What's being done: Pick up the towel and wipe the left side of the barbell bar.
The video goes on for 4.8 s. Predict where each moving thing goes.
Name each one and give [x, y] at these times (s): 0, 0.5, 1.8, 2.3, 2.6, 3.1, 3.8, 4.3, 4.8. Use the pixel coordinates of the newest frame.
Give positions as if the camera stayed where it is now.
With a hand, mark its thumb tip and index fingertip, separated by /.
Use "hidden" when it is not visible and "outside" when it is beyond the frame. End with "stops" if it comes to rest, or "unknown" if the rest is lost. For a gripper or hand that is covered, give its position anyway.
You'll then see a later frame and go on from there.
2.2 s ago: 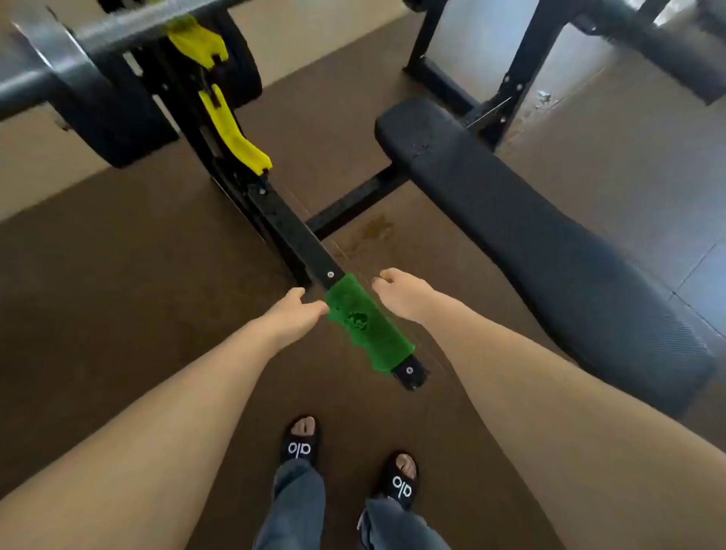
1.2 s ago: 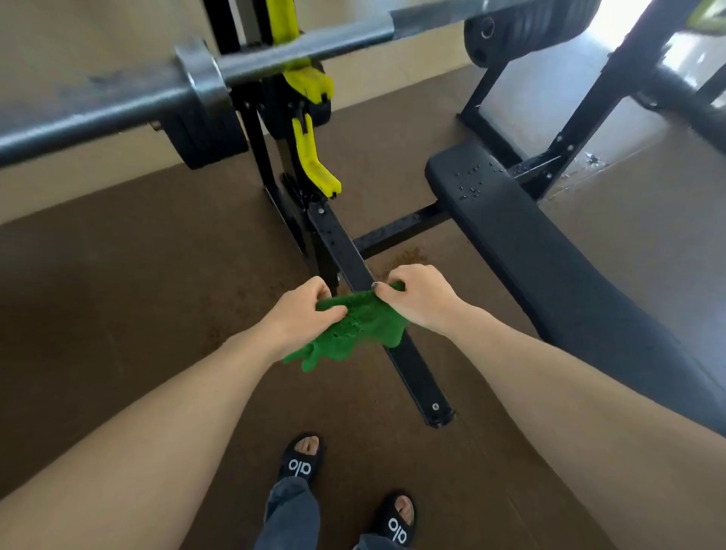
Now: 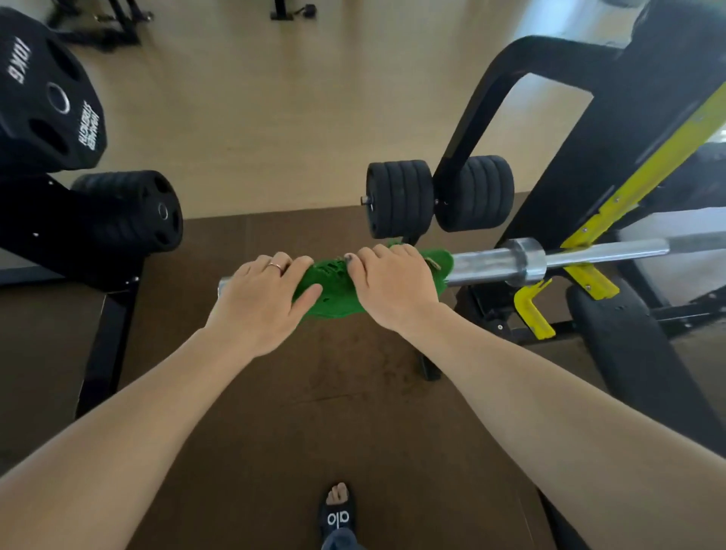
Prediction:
green towel: [346, 286] [332, 287] [330, 285] [328, 286] [310, 288] [361, 280] [425, 275] [435, 272] [338, 284]
left hand: [315, 282]/[304, 261] [282, 272]/[256, 284] [251, 231]/[269, 261] [251, 233]/[269, 268] [247, 235]/[263, 262] [257, 239]/[260, 271] [263, 236]/[258, 256] [360, 217]/[348, 240] [229, 227]/[261, 231]
right hand: [355, 254]/[363, 266] [325, 259]/[344, 278] [336, 253]/[352, 277] [336, 253]/[343, 280] [304, 253]/[316, 277] [373, 248]/[376, 276] [460, 235]/[458, 255] [458, 239]/[464, 250] [348, 240]/[355, 262]

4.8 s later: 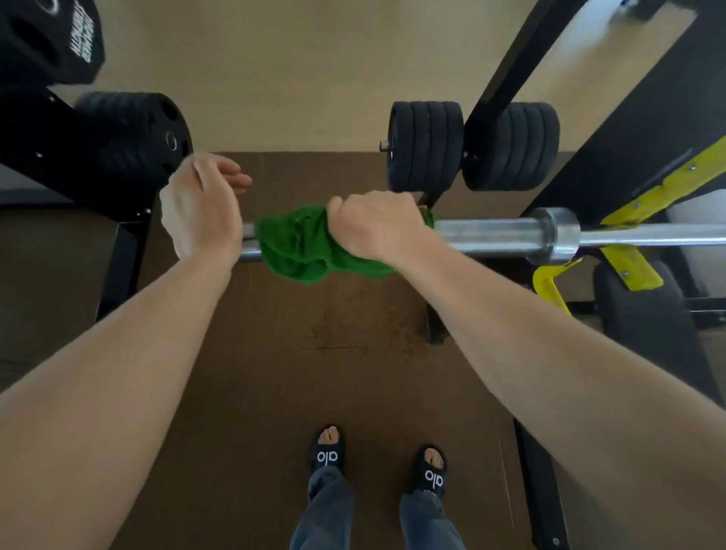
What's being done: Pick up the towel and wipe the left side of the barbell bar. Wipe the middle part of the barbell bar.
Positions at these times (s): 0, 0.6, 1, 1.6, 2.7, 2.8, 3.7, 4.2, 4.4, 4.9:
green towel: [329, 244] [281, 244] [420, 243] [328, 250] [622, 244] [633, 247] [621, 241] [690, 246] [724, 236] [694, 232]
left hand: [203, 165]/[243, 172] [201, 171]/[239, 174] [209, 167]/[244, 182] [239, 165]/[249, 183] [628, 243]/[585, 221] [632, 233]/[588, 220] [570, 234]/[578, 228] [650, 245]/[666, 226] [719, 232]/[691, 214] [705, 250]/[674, 222]
right hand: [345, 192]/[354, 219] [274, 231]/[300, 239] [466, 198]/[466, 229] [331, 210]/[353, 230] [663, 244]/[647, 226] [680, 240]/[662, 224] [677, 206]/[654, 230] outside/[712, 230] outside [715, 217]/[704, 219]

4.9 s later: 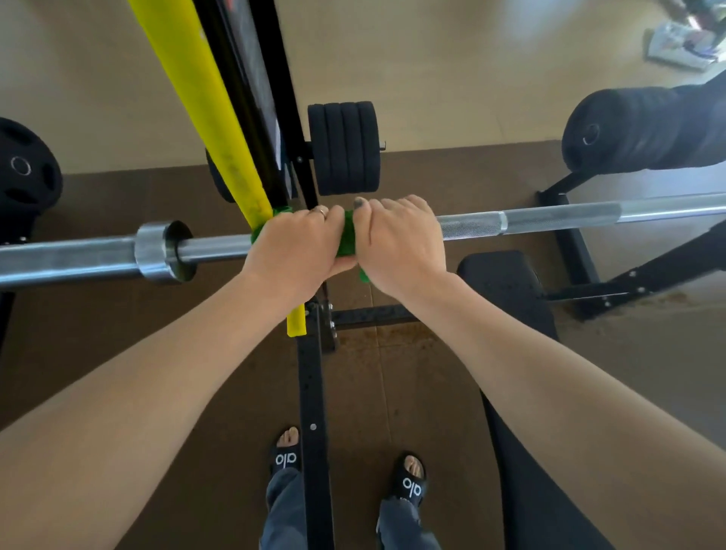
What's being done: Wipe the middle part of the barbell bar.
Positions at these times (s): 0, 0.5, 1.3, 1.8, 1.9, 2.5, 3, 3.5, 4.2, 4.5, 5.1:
green towel: [348, 235] [426, 233] [352, 232] [394, 242] [419, 238] [439, 240] [487, 232] [401, 236] [413, 237] [477, 229] [432, 230]
left hand: [362, 253]/[330, 226] [433, 242]/[395, 218] [370, 236]/[355, 205] [388, 246]/[366, 212] [405, 244]/[381, 213] [342, 208]/[325, 217] [340, 207]/[322, 231] [344, 204]/[324, 220] stops
right hand: [355, 218]/[365, 219] [441, 203]/[457, 224] [366, 205]/[372, 226] [404, 203]/[428, 231] [437, 195]/[456, 225] [417, 192]/[422, 222] [512, 188]/[513, 215] [373, 203]/[385, 229] [358, 199]/[366, 236] [501, 192]/[500, 216] [443, 204]/[454, 217]

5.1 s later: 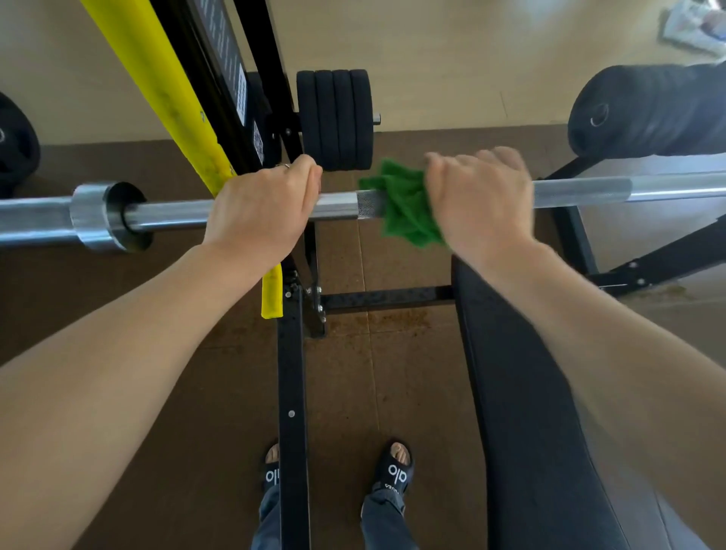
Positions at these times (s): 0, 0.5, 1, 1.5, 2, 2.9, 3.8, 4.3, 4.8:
green towel: [420, 202] [368, 210] [409, 196] [468, 198] [467, 204] [389, 191] [356, 207] [371, 227] [393, 168]
right hand: [433, 170]/[445, 188] [358, 163]/[376, 206] [353, 172]/[354, 192] [423, 177]/[428, 185] [480, 182]/[482, 185] [342, 180]/[343, 187] [353, 172]/[358, 189] [353, 163]/[367, 195] [381, 180]/[383, 203]

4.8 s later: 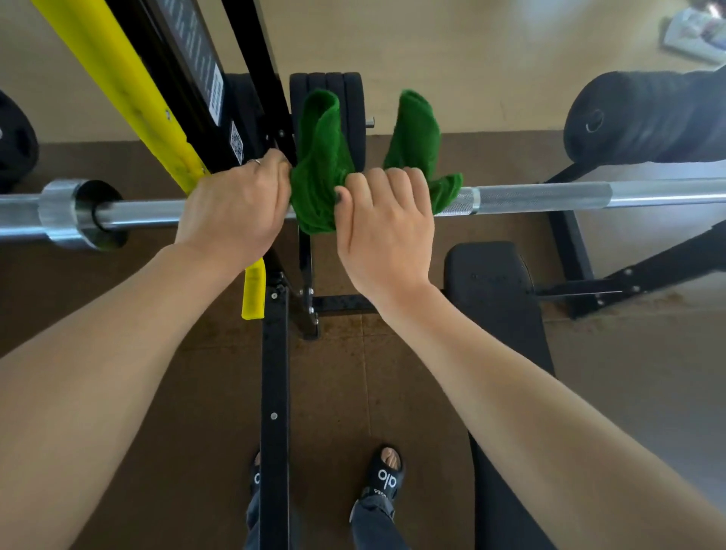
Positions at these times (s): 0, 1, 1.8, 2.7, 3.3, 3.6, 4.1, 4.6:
green towel: [369, 170] [353, 210] [373, 205] [481, 213] [528, 196] [493, 200] [493, 197] [566, 192]
left hand: [285, 164]/[273, 177] [280, 168]/[268, 185] [283, 174]/[276, 187] [425, 130]/[401, 174] [429, 140]/[409, 176] [414, 138]/[398, 176] [423, 138]/[403, 175] [431, 141]/[411, 175]
right hand: [354, 182]/[361, 206] [358, 160]/[373, 197] [358, 172]/[373, 189] [489, 150]/[506, 183] [491, 152]/[506, 203] [509, 175]/[501, 157] [462, 169]/[473, 182] [533, 175]/[548, 183]

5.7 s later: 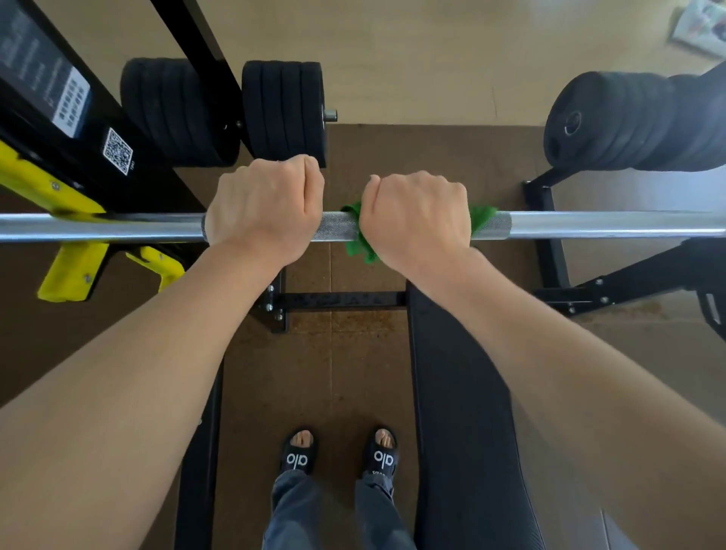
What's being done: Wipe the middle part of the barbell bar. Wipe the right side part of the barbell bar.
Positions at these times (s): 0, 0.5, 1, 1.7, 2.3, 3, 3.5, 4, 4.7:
green towel: [408, 227] [410, 191] [384, 245] [587, 217] [548, 222] [531, 225] [366, 227] [426, 223] [641, 231]
left hand: [307, 162]/[300, 199] [300, 156]/[295, 195] [304, 161]/[292, 198] [307, 157]/[297, 195] [301, 155]/[291, 196] [302, 158]/[291, 195] [296, 157]/[289, 193] [309, 158]/[296, 195] [385, 143]/[363, 181]
right hand: [383, 174]/[397, 220] [383, 192]/[383, 221] [369, 178]/[380, 207] [581, 168]/[570, 217] [584, 169]/[577, 214] [565, 170]/[557, 217] [375, 185]/[392, 221] [406, 173]/[414, 227] [630, 166]/[614, 216]

